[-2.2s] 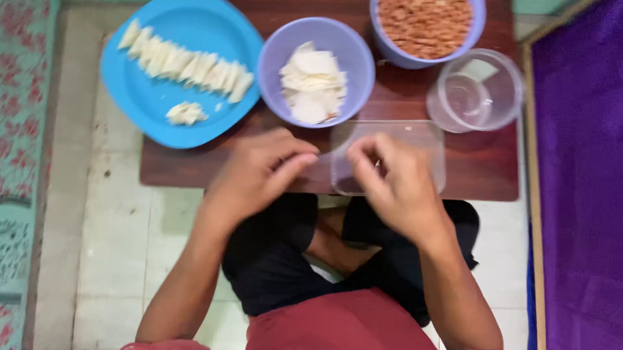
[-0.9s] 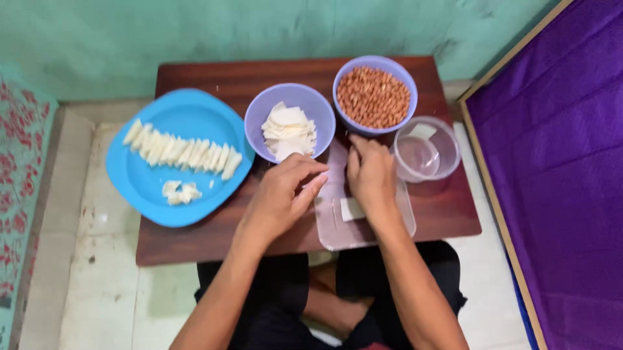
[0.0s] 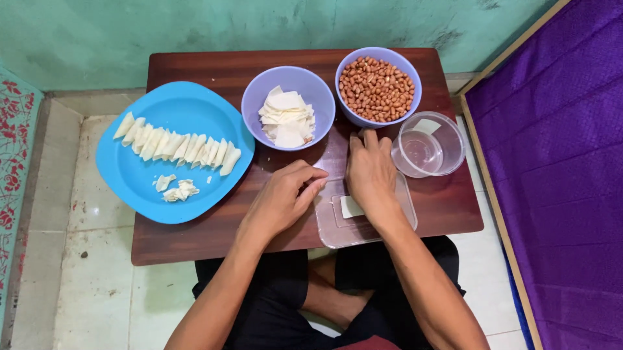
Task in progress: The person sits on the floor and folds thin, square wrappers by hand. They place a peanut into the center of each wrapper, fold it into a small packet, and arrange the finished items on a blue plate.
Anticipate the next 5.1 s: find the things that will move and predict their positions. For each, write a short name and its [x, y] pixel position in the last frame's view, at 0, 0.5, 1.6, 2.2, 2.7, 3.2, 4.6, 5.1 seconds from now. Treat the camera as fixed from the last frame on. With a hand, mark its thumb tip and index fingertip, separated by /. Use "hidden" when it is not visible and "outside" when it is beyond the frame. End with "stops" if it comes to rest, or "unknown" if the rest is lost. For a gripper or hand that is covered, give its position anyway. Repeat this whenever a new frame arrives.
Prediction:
blue plastic plate: [175, 153] [175, 153] [175, 153] [175, 153] [175, 153] [175, 153] [175, 153] [184, 162]
left hand: [322, 181]/[327, 178] [297, 174]/[306, 168] [288, 191]/[281, 164] [263, 207]/[279, 182] [262, 203]/[279, 178] [171, 214]/[187, 191] [152, 204]/[161, 177] [191, 239]/[166, 204]
right hand: [355, 156]/[354, 142] [357, 166]/[344, 149] [329, 184]/[315, 164] [326, 170]/[317, 162] [303, 187]/[294, 183] [267, 210]/[262, 211] [202, 200]/[196, 201] [209, 199]/[201, 192]

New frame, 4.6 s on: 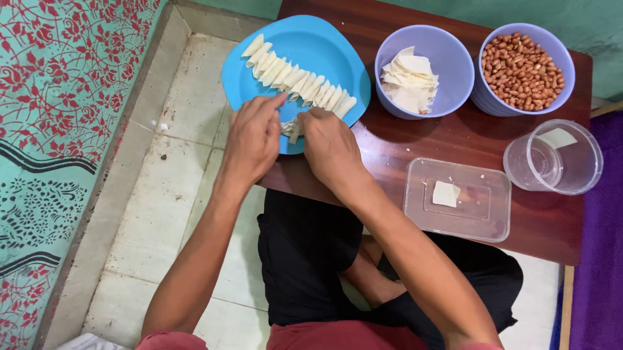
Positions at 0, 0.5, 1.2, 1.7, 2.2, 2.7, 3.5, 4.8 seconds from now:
blue plastic plate: [295, 84] [300, 90] [310, 97] [318, 101] [302, 102] stops
purple bowl of wrappers: [424, 71] [424, 71] [424, 71] [424, 71] [424, 71] [424, 76] [427, 87] [431, 94]
thin square wrapper: [446, 193] [446, 193] [446, 193] [446, 193] [446, 193] [446, 193] [446, 193] [469, 183]
left hand: [273, 118]/[288, 95] [292, 163]/[288, 121] [358, 158]/[357, 133] [406, 167]/[408, 157] [390, 103]/[397, 92] [387, 108]/[393, 103] [394, 113]/[398, 112] [476, 184]/[482, 181]
right hand: [312, 130]/[304, 130] [318, 132]/[310, 124] [421, 150]/[403, 136] [511, 172]/[499, 157] [400, 90]/[393, 95] [390, 96]/[399, 91] [424, 86]/[425, 87] [508, 190]/[504, 187]

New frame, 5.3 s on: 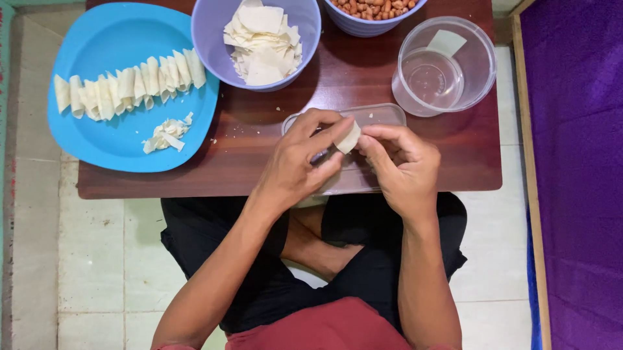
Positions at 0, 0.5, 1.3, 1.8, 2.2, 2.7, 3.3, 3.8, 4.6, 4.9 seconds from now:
thin square wrapper: [348, 137] [346, 146] [344, 152] [340, 137] [342, 142] [341, 141] [342, 141] [339, 142] [333, 139] [333, 136]
left hand: [347, 152]/[356, 122] [332, 142]/[349, 140] [334, 145]/[345, 137] [331, 153]/[335, 150] [335, 158]/[334, 158] [331, 157]/[332, 158] [333, 157]/[333, 155] [333, 160]/[331, 156] [327, 158]/[326, 155] [326, 152]/[325, 149]
right hand: [362, 137]/[364, 129] [365, 130]/[367, 126] [362, 151]/[364, 145] [350, 145]/[350, 138] [345, 154]/[341, 153] [344, 159]/[339, 154] [343, 158]/[341, 154] [342, 165]/[339, 159] [339, 153]/[337, 152] [337, 147]/[339, 148]

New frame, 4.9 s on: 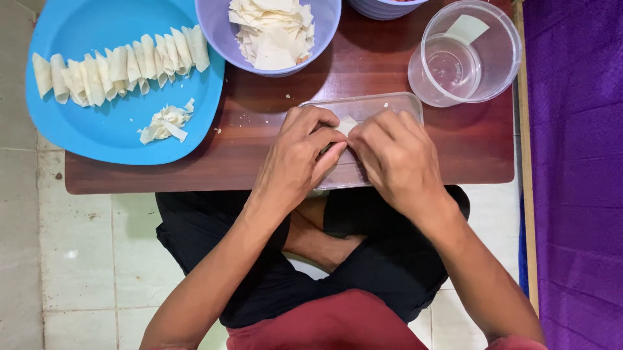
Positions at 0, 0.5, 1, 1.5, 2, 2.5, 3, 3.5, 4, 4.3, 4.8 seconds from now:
thin square wrapper: [347, 126] [348, 127] [350, 126] [347, 130] [348, 130] [340, 132] [325, 133] [325, 127] [355, 124] [399, 119] [406, 89]
left hand: [343, 144]/[342, 141] [343, 143]/[343, 141] [344, 139]/[343, 136] [345, 143]/[342, 140] [346, 141]/[342, 136] [328, 124]/[335, 117] [322, 131]/[326, 112] [327, 129]/[326, 116] [353, 130]/[345, 123] [399, 126]/[391, 115] [414, 103]/[405, 79]
right hand: [354, 138]/[357, 139] [354, 141]/[353, 139] [355, 139]/[355, 142] [353, 142]/[354, 143] [358, 141]/[354, 142] [351, 132]/[353, 133] [331, 128]/[326, 138] [331, 121]/[331, 121] [378, 121]/[363, 128] [417, 132]/[414, 128] [511, 59]/[457, 81]

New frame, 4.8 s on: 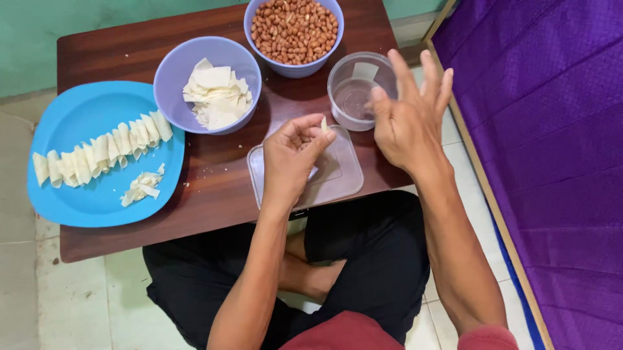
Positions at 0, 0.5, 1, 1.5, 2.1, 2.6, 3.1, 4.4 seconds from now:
thin square wrapper: [324, 125] [322, 132] [329, 136] [323, 135] [328, 137] [329, 140] [327, 144] [339, 152]
left hand: [331, 134]/[323, 118] [327, 140]/[319, 122] [328, 141]/[317, 115] [322, 135]/[309, 112] [326, 141]/[311, 115] [333, 148]/[319, 118] [339, 155]/[324, 124] [343, 161]/[338, 143]
right hand: [377, 92]/[363, 112] [391, 120]/[373, 83] [359, 146]/[330, 135] [338, 157]/[326, 130] [341, 143]/[340, 128] [334, 141]/[334, 138] [336, 149]/[329, 147] [343, 153]/[340, 151]

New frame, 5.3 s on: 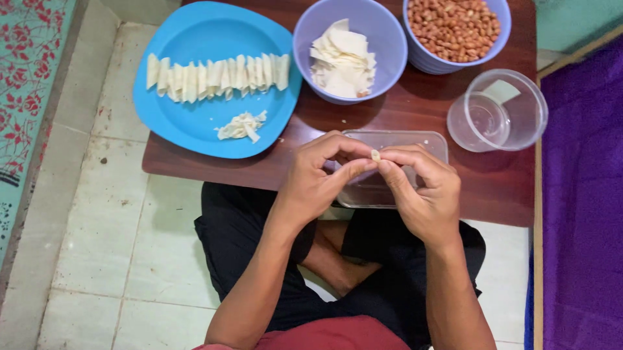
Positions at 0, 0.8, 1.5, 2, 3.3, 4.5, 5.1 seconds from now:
purple bowl of wrappers: [349, 50] [349, 50] [349, 50] [349, 50] [346, 61] [342, 79] [344, 74]
thin square wrapper: [375, 156] [324, 110] [283, 74] stops
left hand: [375, 165]/[375, 154] [197, 49]/[205, 42] [205, 64]/[216, 54] [371, 162]/[380, 154] [329, 104]/[333, 103] [325, 126]/[329, 122] [328, 117]/[330, 112]
right hand: [380, 160]/[377, 157] [243, 69]/[244, 77] [283, 93]/[278, 92] [398, 157]/[391, 144] [349, 80]/[342, 55] [368, 54]/[364, 47] [344, 87]/[348, 92]

